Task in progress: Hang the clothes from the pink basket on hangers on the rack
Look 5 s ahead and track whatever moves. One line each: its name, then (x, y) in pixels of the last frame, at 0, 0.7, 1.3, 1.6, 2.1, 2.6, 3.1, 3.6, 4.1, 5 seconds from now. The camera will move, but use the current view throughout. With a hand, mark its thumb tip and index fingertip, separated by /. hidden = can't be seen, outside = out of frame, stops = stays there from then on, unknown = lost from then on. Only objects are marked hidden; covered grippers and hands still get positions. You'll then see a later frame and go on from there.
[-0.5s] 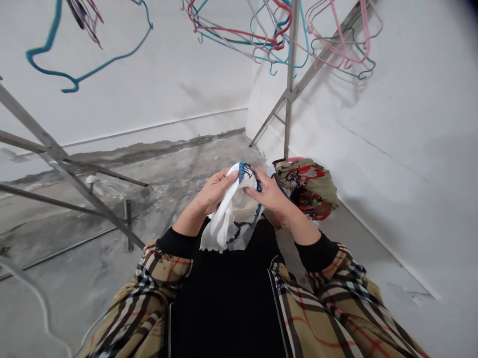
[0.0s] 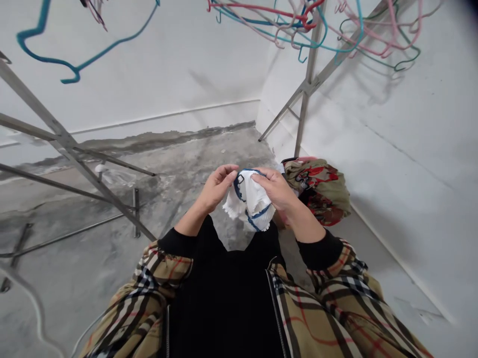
white top with blue trim: (248, 201) (250, 184) (223, 170) (217, 181) (214, 189) (160, 240) (160, 248) (170, 237) (180, 220) (213, 206)
blue hanger: (86, 30) (86, 30) (86, 30) (86, 30) (86, 30) (86, 30) outside (141, 55) (194, 134) (239, 203)
left hand: (239, 174)/(239, 170) (217, 162)/(222, 157) (176, 156)/(176, 149) (173, 152)/(172, 149) (174, 164)/(178, 166) (162, 205)/(165, 205) (153, 216)/(161, 214) (161, 207)/(167, 204) (175, 192)/(175, 192) (202, 188)/(209, 180)
right hand: (250, 176)/(243, 174) (274, 164)/(266, 160) (265, 154)/(255, 151) (262, 160)/(256, 160) (259, 171)/(254, 174) (133, 73)/(137, 68) outside (138, 76)/(149, 82) unknown

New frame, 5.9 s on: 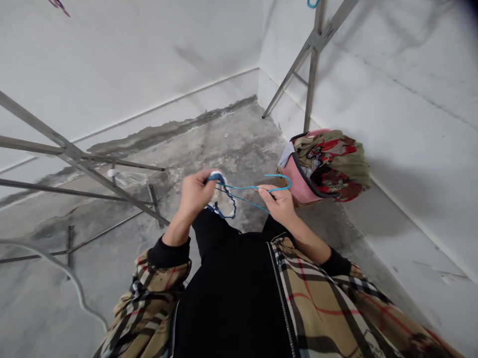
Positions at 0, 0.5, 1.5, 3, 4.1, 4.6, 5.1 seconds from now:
white top with blue trim: (223, 199) (242, 200) (230, 192) (205, 181) outside outside outside
blue hanger: (250, 193) (253, 169) (258, 169) (131, 116) hidden hidden hidden
red and black patterned top: (331, 164) (331, 164) (331, 164) (331, 164) (331, 164) (331, 164) (340, 159)
left hand: (217, 179)/(221, 175) (220, 182)/(221, 177) (213, 185)/(216, 176) (111, 150)/(117, 140) outside outside (259, 182)/(261, 176)
right hand: (260, 191)/(253, 196) (260, 166)/(258, 160) (235, 187)/(234, 183) (247, 139)/(248, 152) (225, 193)/(213, 182) (262, 198)/(258, 189) (321, 187)/(321, 182)

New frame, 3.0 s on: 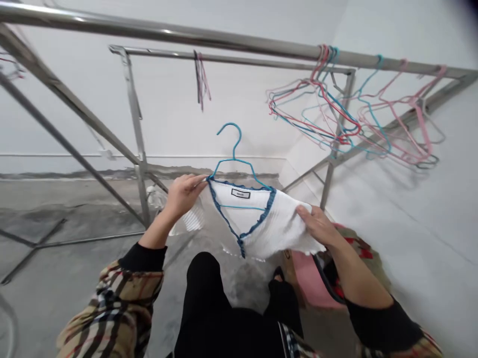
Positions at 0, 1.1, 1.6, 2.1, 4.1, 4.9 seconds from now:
white top with blue trim: (250, 224) (97, 154) (157, 176) stops
blue hanger: (235, 171) (40, 60) (67, 84) hidden hidden hidden
red and black patterned top: (351, 254) (351, 254) (351, 254) (370, 253) (272, 251) (261, 261)
left hand: (206, 181)/(209, 176) (69, 123)/(88, 126) (132, 152)/(84, 127) (281, 246)/(283, 241) (261, 237)/(266, 234) (271, 245)/(268, 247)
right hand: (295, 207)/(289, 216) (252, 242)/(246, 228) (276, 266)/(274, 255) (338, 284)/(338, 278) (310, 233)/(305, 224) (275, 220)/(269, 217)

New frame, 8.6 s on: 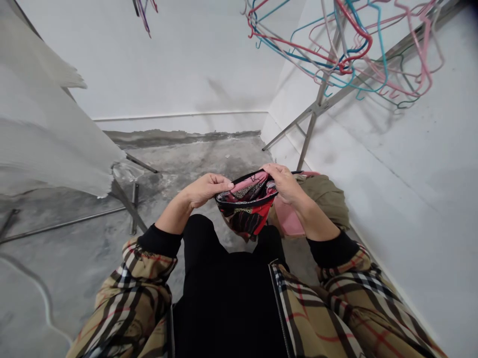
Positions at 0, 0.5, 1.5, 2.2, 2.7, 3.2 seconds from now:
red and black patterned top: (246, 206) (244, 200) (247, 204) (241, 191) (240, 201) (230, 211)
left hand: (235, 186)/(232, 192) (235, 178)/(236, 179) (219, 190)/(224, 185) (204, 173)/(204, 167) (218, 181)/(218, 175) (217, 189)/(224, 186)
right hand: (262, 166)/(262, 176) (260, 172)/(257, 176) (263, 172)/(260, 175) (287, 169)/(284, 167) (290, 177)/(283, 175) (302, 125)/(296, 126)

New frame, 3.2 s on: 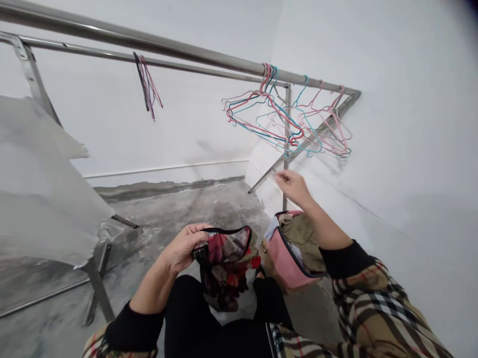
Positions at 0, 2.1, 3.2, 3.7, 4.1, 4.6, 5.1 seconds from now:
red and black patterned top: (226, 264) (199, 257) (216, 248) (218, 256) (220, 258) (225, 250) (225, 248)
pale pink hanger: hidden hidden (248, 219) (255, 215) (261, 221) (230, 222) (227, 221)
left hand: (212, 241)/(218, 236) (193, 212)/(194, 208) (218, 211)/(220, 207) (224, 210)/(224, 205) (224, 215)/(225, 209) (198, 223)/(201, 217) (196, 224)/(198, 218)

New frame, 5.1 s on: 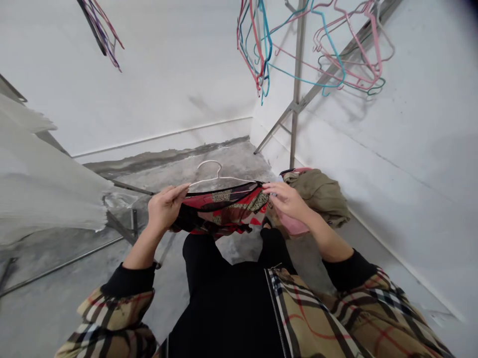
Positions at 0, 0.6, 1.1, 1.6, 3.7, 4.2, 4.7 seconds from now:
red and black patterned top: (223, 211) (239, 208) (240, 220) (182, 202) (133, 200) stops
pale pink hanger: (220, 185) (226, 174) (207, 168) (91, 159) hidden hidden hidden
olive khaki garment: (320, 196) (320, 196) (320, 196) (320, 196) (327, 188) (328, 184) (290, 201)
left hand: (187, 191)/(190, 185) (178, 189)/(179, 181) (217, 196)/(213, 178) (136, 181)/(146, 176) (257, 212)/(259, 209) (261, 210)/(262, 202) (260, 188)/(261, 184)
right hand: (271, 196)/(261, 195) (281, 181)/(276, 183) (252, 188)/(248, 184) (205, 218)/(195, 206) (292, 169)/(290, 172) (337, 147)/(338, 143) (346, 92)/(335, 77)

